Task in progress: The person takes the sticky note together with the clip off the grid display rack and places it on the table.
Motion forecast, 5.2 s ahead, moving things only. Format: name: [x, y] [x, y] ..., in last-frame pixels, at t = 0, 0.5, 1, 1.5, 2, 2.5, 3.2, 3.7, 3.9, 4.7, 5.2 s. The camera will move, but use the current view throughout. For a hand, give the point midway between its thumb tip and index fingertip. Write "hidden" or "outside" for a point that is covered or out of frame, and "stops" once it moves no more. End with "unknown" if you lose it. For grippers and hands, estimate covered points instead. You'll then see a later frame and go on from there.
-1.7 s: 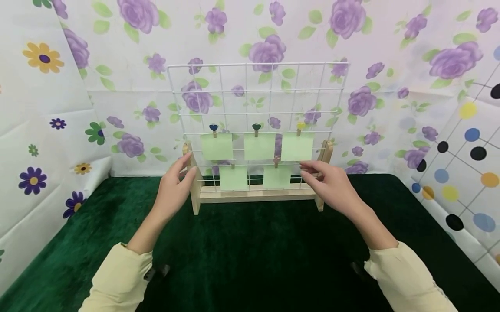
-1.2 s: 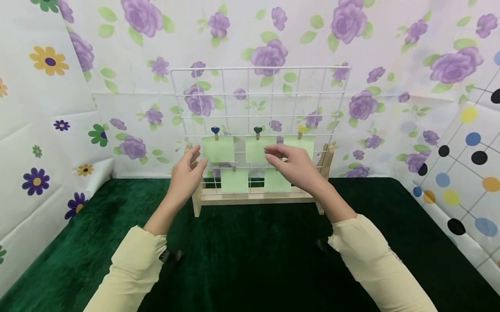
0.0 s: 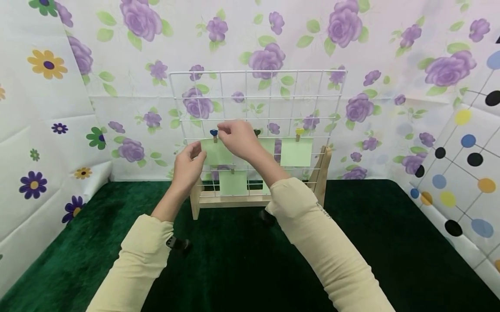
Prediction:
light green sticky note: [218, 152] [218, 152] [218, 152] [217, 153] [217, 153] [217, 154] [219, 155] [210, 157] [210, 161] [214, 183] [198, 201]
blue heart clip: [215, 135] [214, 135] [213, 134] [213, 134] [213, 134] [213, 134] [215, 130] [216, 130] [220, 133] [255, 164] [279, 183]
left hand: [201, 146] [200, 145] [201, 143] [200, 143] [201, 142] [202, 142] [201, 146] [192, 147] [193, 150] [196, 171] [186, 185]
right hand: [216, 130] [210, 129] [208, 131] [209, 132] [208, 134] [209, 133] [210, 128] [212, 129] [216, 134] [250, 162] [273, 182]

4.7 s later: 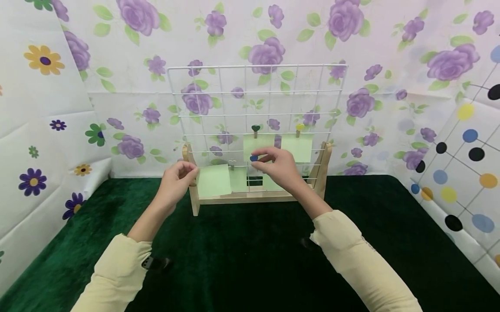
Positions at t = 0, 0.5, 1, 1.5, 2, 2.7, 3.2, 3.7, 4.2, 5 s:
light green sticky note: [214, 180] [198, 198] [182, 211] [171, 219] [164, 225] [164, 227] [163, 229] [162, 229] [158, 232] [158, 232]
blue heart clip: [255, 160] [279, 180] [308, 196] [330, 204] [341, 211] stops
left hand: [196, 168] [186, 182] [173, 194] [162, 203] [154, 210] [152, 214] [151, 215] [150, 211] [149, 210] [154, 201]
right hand: [249, 159] [272, 178] [301, 190] [323, 197] [333, 204] [333, 208] [333, 208] [333, 207] [335, 206] [340, 196]

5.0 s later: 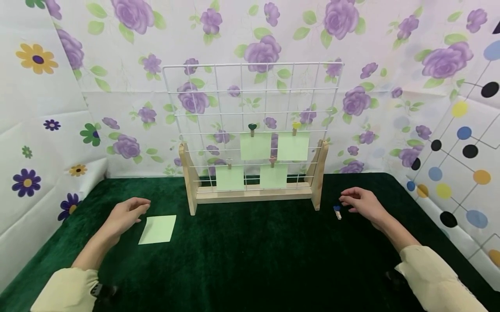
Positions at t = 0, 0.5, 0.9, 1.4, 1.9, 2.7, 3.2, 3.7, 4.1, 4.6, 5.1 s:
light green sticky note: [255, 146] [255, 146] [255, 146] [255, 146] [255, 146] [255, 146] [255, 146] [256, 149] [256, 149] [256, 153] [248, 159]
left hand: [150, 201] [171, 191] [193, 183] [217, 163] [233, 149] [238, 141] [238, 141] [240, 140] [240, 140] [239, 144] [231, 150]
right hand: [337, 194] [326, 186] [307, 176] [286, 157] [267, 136] [248, 123] [244, 129] [244, 131] [245, 130] [244, 128] [250, 137]

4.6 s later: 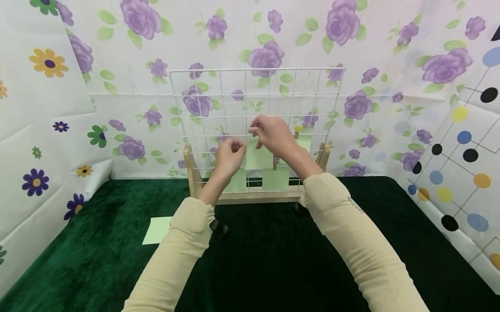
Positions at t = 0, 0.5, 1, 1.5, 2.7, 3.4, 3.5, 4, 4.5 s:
light green sticky note: [259, 155] [251, 161] [240, 180] [231, 199] [196, 220] [195, 223] stops
dark green heart clip: [254, 132] [259, 138] [278, 153] [286, 172] [327, 201] [349, 211] stops
left hand: [242, 146] [235, 152] [225, 168] [217, 187] [183, 209] [179, 213] stops
right hand: [247, 131] [253, 140] [273, 154] [279, 171] [320, 195] [339, 203] [341, 204] [339, 207] [338, 208]

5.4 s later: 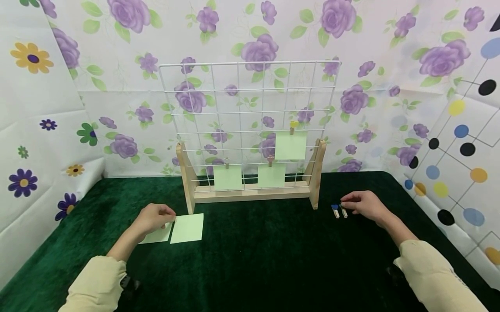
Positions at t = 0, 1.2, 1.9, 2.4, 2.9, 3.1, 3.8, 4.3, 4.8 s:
left hand: [174, 216] [189, 201] [217, 179] [238, 160] [258, 148] [262, 147] [271, 141] [273, 141] [276, 141]
right hand: [336, 201] [332, 180] [318, 156] [307, 141] [298, 129] [296, 126] [284, 125] [283, 128] [283, 131]

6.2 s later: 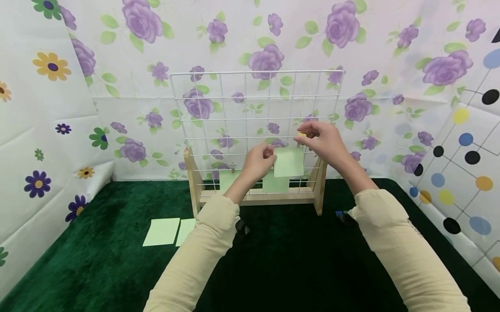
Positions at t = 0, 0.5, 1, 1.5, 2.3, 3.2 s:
light green sticky note: [289, 162] [287, 178] [267, 201] [242, 211] [225, 223] [224, 228]
yellow heart clip: [302, 137] [305, 151] [316, 174] [331, 191] [351, 205] [360, 215]
left hand: [272, 155] [270, 167] [252, 187] [229, 197] [212, 210] [211, 218]
right hand: [292, 136] [297, 150] [307, 171] [321, 184] [340, 198] [347, 209]

